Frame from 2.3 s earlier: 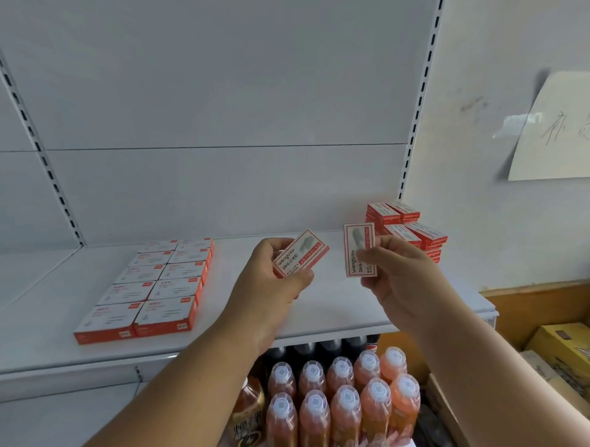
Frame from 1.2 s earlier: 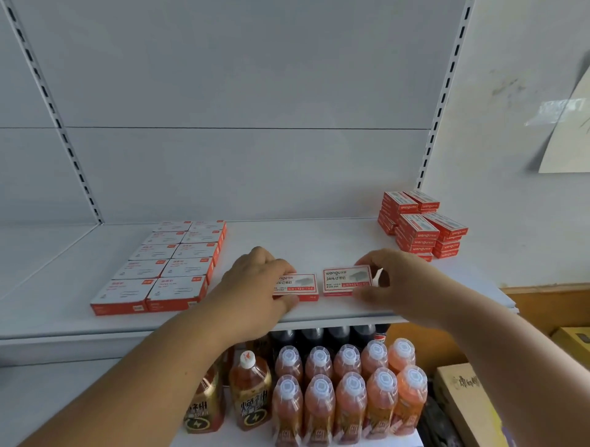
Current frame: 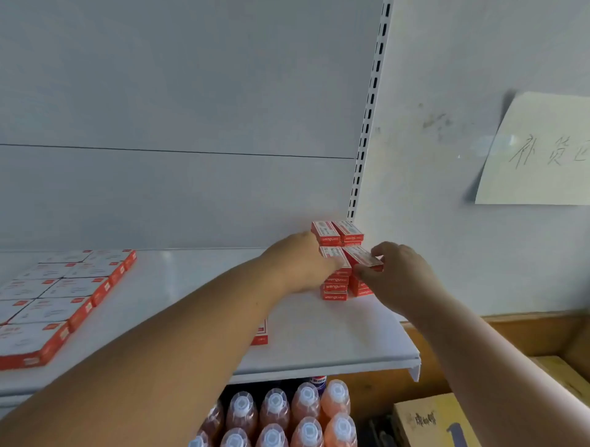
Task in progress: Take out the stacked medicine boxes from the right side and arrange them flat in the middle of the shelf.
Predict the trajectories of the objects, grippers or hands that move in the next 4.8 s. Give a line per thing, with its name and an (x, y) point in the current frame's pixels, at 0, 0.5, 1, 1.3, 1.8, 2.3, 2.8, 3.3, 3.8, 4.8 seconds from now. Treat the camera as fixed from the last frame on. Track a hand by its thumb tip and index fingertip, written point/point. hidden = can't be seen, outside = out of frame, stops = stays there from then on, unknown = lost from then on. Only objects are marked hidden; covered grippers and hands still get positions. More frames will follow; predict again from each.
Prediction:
small red and white box: (334, 258) (326, 249) (197, 248) (185, 278) (198, 307) stops
small red and white box: (363, 257) (363, 240) (252, 250) (254, 287) (253, 305) (246, 305) stops
small red and white box: hidden (334, 266) (334, 266) (334, 266) (334, 266) (334, 266) (335, 264) (335, 263) (324, 250) (214, 286)
small red and white box: hidden (361, 264) (361, 264) (361, 264) (361, 264) (361, 264) (361, 264) (363, 261) (373, 247) (247, 285)
left hand: (345, 256)/(329, 249) (318, 251)/(317, 228) (207, 249)/(193, 229) (179, 271)/(187, 263) (196, 295)/(201, 289) (214, 337)/(217, 288) (237, 316)/(236, 271) (352, 258)/(322, 274) (309, 255)/(312, 246) (196, 274)/(197, 278)
right hand: (358, 260)/(371, 253) (369, 258)/(373, 234) (263, 270)/(263, 238) (266, 299)/(259, 270) (246, 305)/(257, 288) (235, 332)/(239, 297) (272, 295)/(282, 277) (358, 268)/(367, 260) (377, 264)/(381, 241) (235, 277)/(241, 279)

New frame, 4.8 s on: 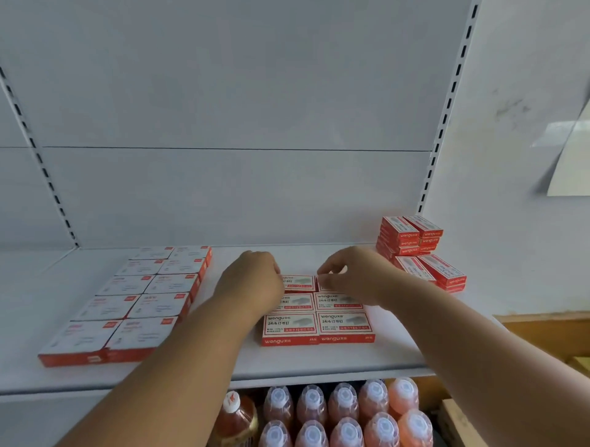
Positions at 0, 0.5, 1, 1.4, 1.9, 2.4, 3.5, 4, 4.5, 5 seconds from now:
small red and white box: (414, 269) (414, 269) (414, 269) (414, 269) (414, 262) (353, 252) (296, 263) (296, 269) (291, 270) (291, 270)
small red and white box: (442, 269) (442, 269) (442, 269) (442, 269) (443, 258) (393, 251) (339, 257) (326, 268) stops
small red and white box: (420, 286) (420, 286) (420, 286) (420, 286) (420, 286) (420, 286) (420, 286) (420, 286) (420, 286) (422, 274)
small red and white box: (454, 288) (454, 288) (454, 288) (454, 288) (454, 288) (454, 288) (454, 288) (454, 288) (454, 288) (454, 273)
left hand: (277, 270)/(276, 275) (272, 275)/(268, 274) (284, 269)/(274, 261) (387, 266)/(385, 261) (415, 269)/(411, 258) (345, 249)/(348, 234) (281, 247)/(291, 246) (277, 258)/(284, 255) (383, 261)/(390, 256) (434, 284)/(403, 279)
right hand: (318, 274)/(320, 276) (332, 273)/(345, 280) (349, 265)/(353, 274) (429, 263)/(440, 259) (447, 267)/(446, 264) (386, 268)/(381, 233) (344, 252)/(346, 251) (333, 260)/(328, 257) (443, 260)/(438, 261) (452, 284)/(457, 285)

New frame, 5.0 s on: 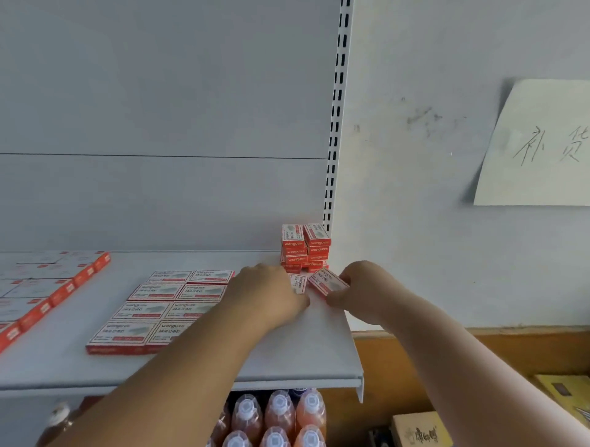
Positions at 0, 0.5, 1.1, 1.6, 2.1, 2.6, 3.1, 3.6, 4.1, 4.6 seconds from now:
small red and white box: (297, 284) (237, 244) (167, 226) (172, 234) (179, 264) stops
small red and white box: (328, 283) (288, 243) (217, 231) (222, 234) (220, 264) stops
small red and white box: (292, 234) (292, 234) (292, 234) (292, 234) (292, 234) (292, 234) (292, 234) (292, 234) (233, 230) (137, 321)
small red and white box: (317, 233) (317, 233) (317, 233) (317, 233) (317, 233) (317, 233) (317, 233) (317, 233) (286, 226) (190, 317)
left hand: (305, 294)/(284, 288) (225, 243)/(229, 233) (163, 237)/(165, 234) (169, 230)/(166, 225) (175, 261)/(159, 267) (167, 263)/(162, 264) (246, 239)/(247, 236) (286, 237)/(281, 247) (220, 226)/(227, 220) (115, 297)/(120, 303)
right hand: (329, 295)/(340, 295) (292, 254)/(288, 250) (222, 234)/(225, 230) (229, 232)/(228, 228) (231, 257)/(230, 262) (226, 256)/(233, 263) (287, 225)/(287, 228) (321, 234)/(342, 245) (293, 227)/(292, 223) (199, 301)/(194, 299)

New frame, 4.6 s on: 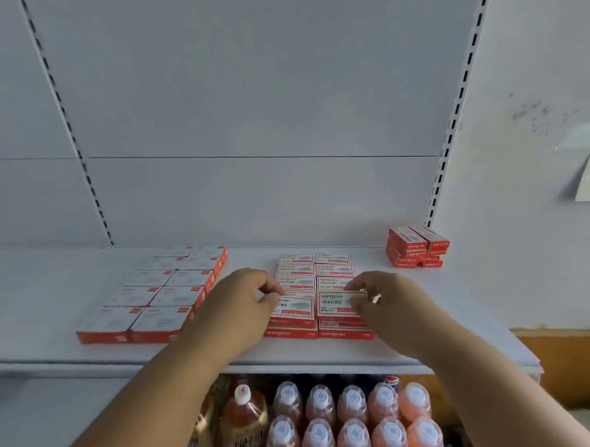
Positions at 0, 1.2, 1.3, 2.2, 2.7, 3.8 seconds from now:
small red and white box: (407, 237) (407, 237) (412, 235) (399, 213) (322, 237) (300, 286)
small red and white box: (430, 237) (430, 237) (432, 235) (436, 205) (375, 238) (336, 288)
left hand: (276, 286)/(284, 292) (400, 244)/(398, 244) (403, 236)/(397, 241) (405, 220)/(394, 193) (327, 236)/(314, 216) (295, 279)/(294, 285)
right hand: (351, 291)/(343, 289) (440, 237)/(445, 238) (436, 231)/(445, 227) (440, 222)/(442, 205) (381, 240)/(375, 233) (338, 281)/(334, 289)

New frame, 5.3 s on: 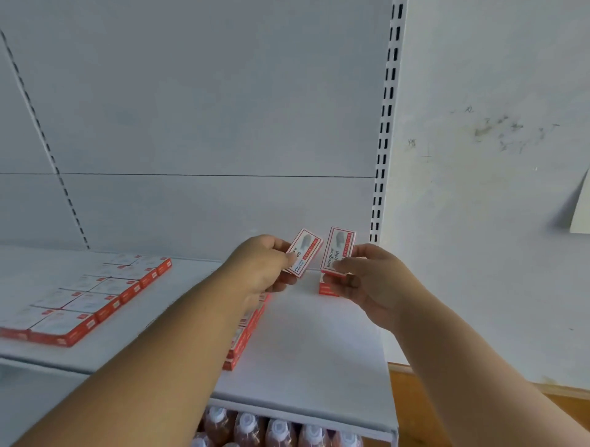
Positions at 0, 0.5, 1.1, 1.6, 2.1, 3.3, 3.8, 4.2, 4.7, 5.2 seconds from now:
small red and white box: (301, 253) (203, 266) (212, 290) (213, 293) hidden hidden (201, 292) stops
small red and white box: (338, 252) (249, 259) (240, 294) (241, 297) stops
small red and white box: hidden hidden (321, 274) (321, 274) (321, 274) (319, 259) (217, 253) (207, 256) (215, 277) (213, 279)
small red and white box: hidden hidden (315, 275) (315, 275) hidden (355, 259) (271, 249) (257, 259) (253, 281) (259, 285)
left hand: (291, 256)/(295, 253) (189, 260)/(197, 260) (201, 280)/(213, 282) (204, 282)/(219, 283) (258, 269)/(272, 268) (306, 263)/(313, 262) (215, 251)/(225, 249) (202, 251)/(201, 248) (208, 270)/(213, 274) (210, 266)/(219, 272)
right hand: (335, 269)/(338, 257) (246, 263)/(257, 259) (247, 290)/(245, 298) (243, 290)/(248, 296) (332, 274)/(327, 278) (362, 269)/(357, 265) (270, 258)/(275, 244) (266, 258)/(264, 261) (255, 281)/(260, 285) (275, 272)/(284, 269)

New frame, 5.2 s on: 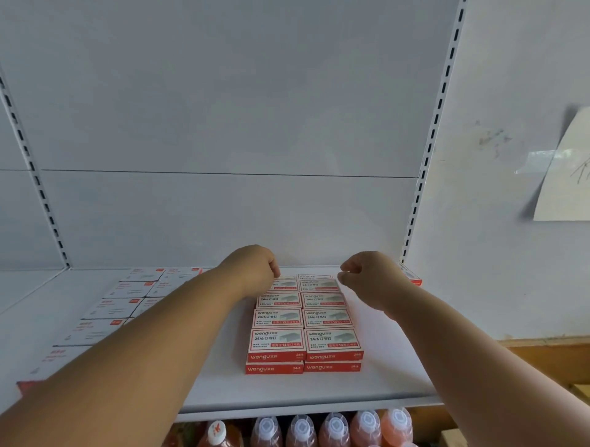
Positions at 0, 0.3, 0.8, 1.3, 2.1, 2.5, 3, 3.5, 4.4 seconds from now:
small red and white box: (385, 278) (385, 278) (389, 274) (377, 263) (290, 245) (283, 271) stops
small red and white box: (412, 277) (409, 274) (404, 269) (405, 268) (337, 250) (316, 272) stops
left hand: (267, 272)/(279, 277) (345, 259)/(348, 260) (395, 277)/(375, 281) (372, 270)/(374, 254) (280, 243)/(274, 233) (273, 268)/(270, 270) (277, 251)/(290, 254) (284, 258)/(295, 265) (268, 260)/(286, 277)
right hand: (340, 271)/(342, 268) (398, 260)/(391, 254) (402, 276)/(412, 273) (410, 277)/(416, 274) (349, 246)/(346, 243) (333, 271)/(328, 276) (322, 241)/(306, 257) (331, 238)/(306, 258) (345, 247)/(320, 269)

